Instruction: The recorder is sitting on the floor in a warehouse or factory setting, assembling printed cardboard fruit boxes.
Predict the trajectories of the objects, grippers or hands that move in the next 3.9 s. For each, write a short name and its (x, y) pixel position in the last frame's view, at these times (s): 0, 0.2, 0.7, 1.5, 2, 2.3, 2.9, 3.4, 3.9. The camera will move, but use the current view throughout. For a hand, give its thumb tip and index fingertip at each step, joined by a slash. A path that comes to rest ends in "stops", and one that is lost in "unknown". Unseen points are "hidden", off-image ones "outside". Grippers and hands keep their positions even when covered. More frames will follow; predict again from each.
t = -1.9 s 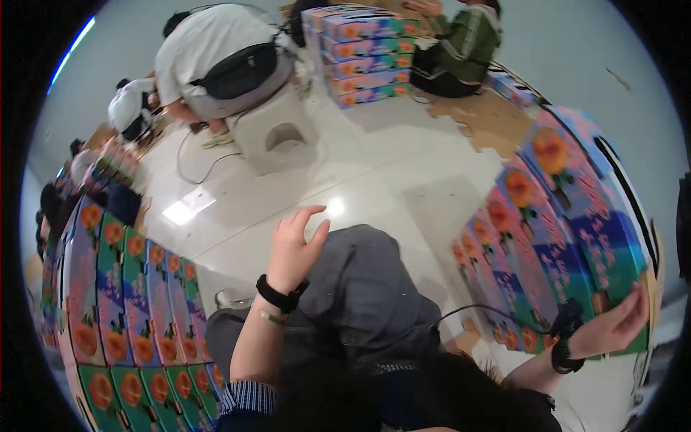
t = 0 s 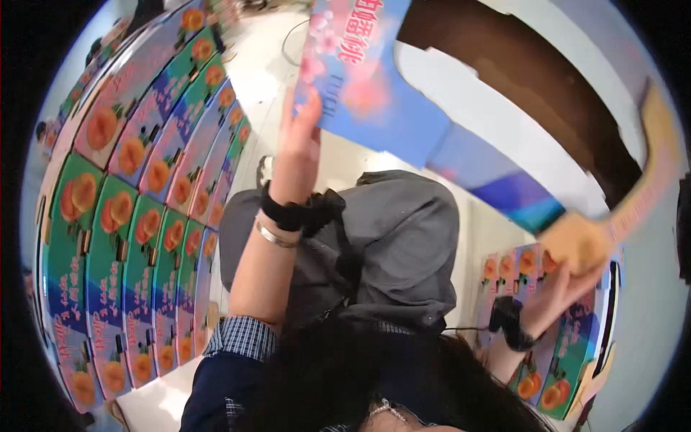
peach-print cardboard box, blue-green side: (486, 113) (391, 69) (365, 118) (368, 132) (369, 133) (373, 133) (388, 137) stops
peach-print cardboard box, blue-green side: (583, 346) (583, 346) (583, 346) (583, 346) (583, 346) (583, 346) (583, 346) (601, 310) (603, 306)
left hand: (310, 97)/(319, 73) (271, 92)/(275, 85) (302, 127)/(301, 131) (312, 147)/(298, 140) (315, 139)/(308, 141) (328, 151)/(322, 144) (492, 211)/(497, 200) (476, 236)/(481, 225) (502, 238)/(504, 221)
right hand: (567, 259)/(601, 255) (484, 155)/(511, 139) (425, 148)/(440, 140) (417, 156)/(422, 160) (449, 155)/(444, 153) (507, 227)/(505, 219) (578, 346)/(603, 349) (577, 322)/(608, 323) (573, 336)/(606, 330)

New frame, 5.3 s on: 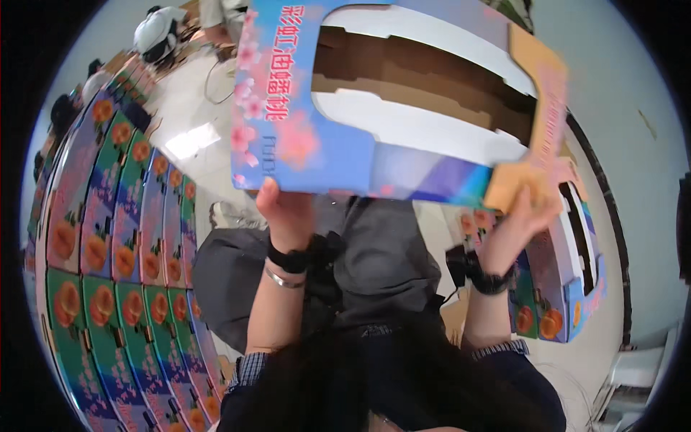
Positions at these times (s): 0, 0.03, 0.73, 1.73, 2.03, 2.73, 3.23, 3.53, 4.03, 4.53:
peach-print cardboard box, blue-green side: (405, 103) (381, 98) (292, 126) (289, 134) stops
peach-print cardboard box, pink-lilac side: (567, 254) (567, 254) (567, 254) (567, 254) (567, 254) (567, 254) (552, 232) (546, 230) (526, 187) (379, 130)
left hand: (262, 182)/(275, 146) (250, 181)/(262, 145) (236, 166)/(234, 170) (237, 171)/(228, 183) (225, 175)/(212, 183) (408, 180)/(398, 156) (462, 230)/(458, 217) (488, 225)/(476, 213) (466, 217)/(465, 202) (302, 191)/(316, 171)
right hand: (523, 195)/(541, 196) (505, 176)/(521, 180) (359, 118)/(370, 118) (349, 131)/(360, 128) (394, 140)/(391, 135) (561, 237)/(574, 229) (543, 251)/(573, 240) (532, 275)/(567, 244) (513, 265)/(551, 223) (516, 192)/(500, 175)

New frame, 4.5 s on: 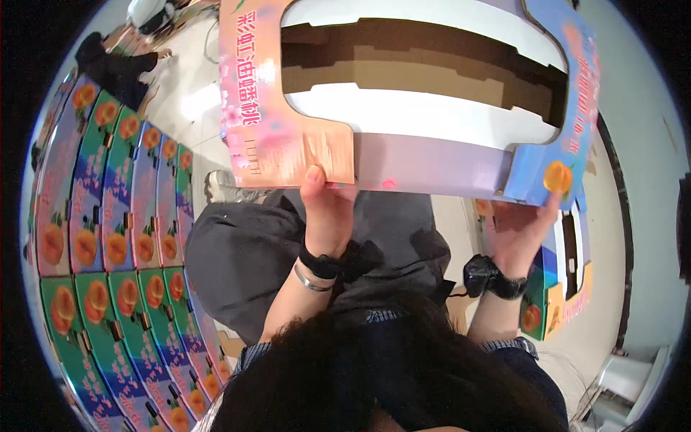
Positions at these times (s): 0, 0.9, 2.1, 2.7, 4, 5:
peach-print cardboard box, pink-lilac side: (410, 97) (292, 70) (293, 76) (294, 74) (299, 105) (299, 105)
peach-print cardboard box, blue-green side: (561, 270) (561, 270) (561, 270) (561, 270) (561, 270) (544, 235)
left hand: (309, 166)/(329, 139) (249, 118)/(261, 119) (248, 102)/(254, 106) (248, 106)/(252, 108) (515, 176)/(500, 156) (524, 184)/(503, 165)
right hand: (556, 195)/(540, 169) (376, 72)/(400, 82) (372, 69)/(387, 91) (369, 70)/(393, 89) (532, 325)/(507, 321) (547, 337)/(542, 330)

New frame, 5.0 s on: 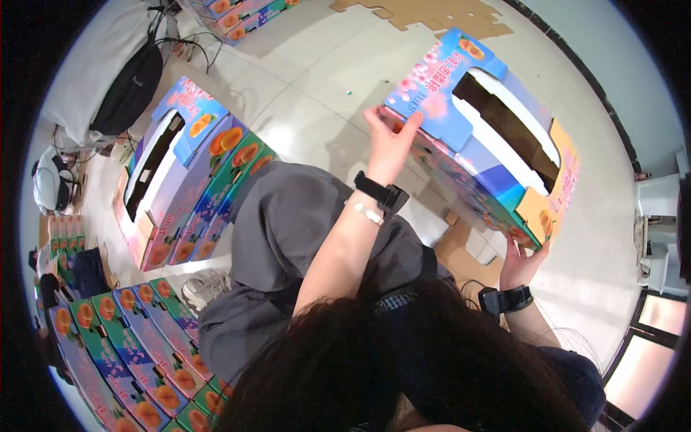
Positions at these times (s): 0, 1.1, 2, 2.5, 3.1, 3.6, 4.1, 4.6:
peach-print cardboard box, blue-green side: (486, 140) (140, 192) (153, 184) (154, 188) (151, 174) stops
peach-print cardboard box, pink-lilac side: (464, 194) (464, 194) (464, 194) (464, 194) (464, 194) (464, 194) (486, 159) (484, 155)
left hand: (420, 117)/(391, 110) (128, 286)/(124, 287) (124, 263)/(127, 264) (131, 258)/(131, 274) (148, 256)/(144, 278) (309, 147)/(300, 140) (438, 136)/(388, 122) (427, 138)/(416, 141)
right hand: (550, 241)/(542, 231) (224, 99)/(222, 90) (223, 94)/(224, 85) (202, 108)/(206, 96) (265, 91)/(251, 98) (485, 217)/(471, 219) (531, 228)/(513, 235) (521, 234)/(510, 227)

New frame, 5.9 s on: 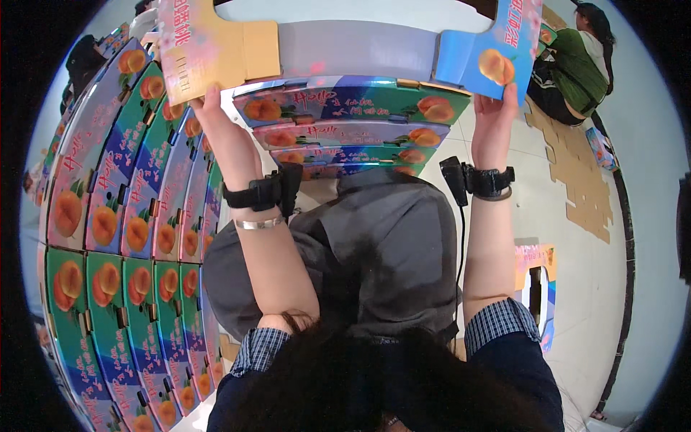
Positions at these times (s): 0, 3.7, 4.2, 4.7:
right hand: (516, 87)/(499, 68) (566, 332)/(640, 243) unknown

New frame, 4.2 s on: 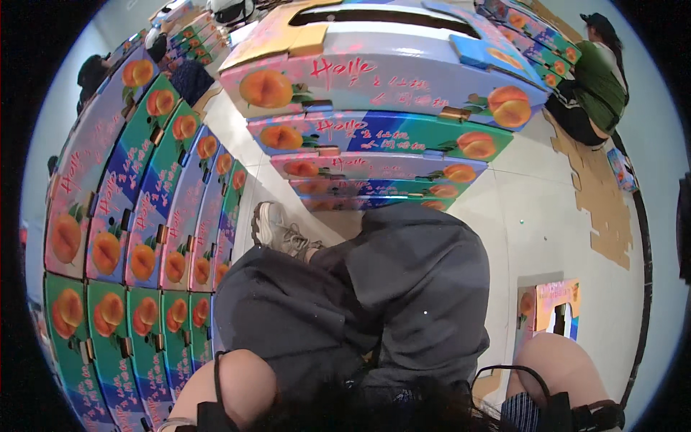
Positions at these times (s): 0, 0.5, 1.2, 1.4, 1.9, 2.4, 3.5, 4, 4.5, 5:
peach-print cardboard box, pink-lilac side: (548, 313) (548, 313) (533, 338) (531, 335) (540, 329) (586, 169) outside outside (386, 20) (393, 15)

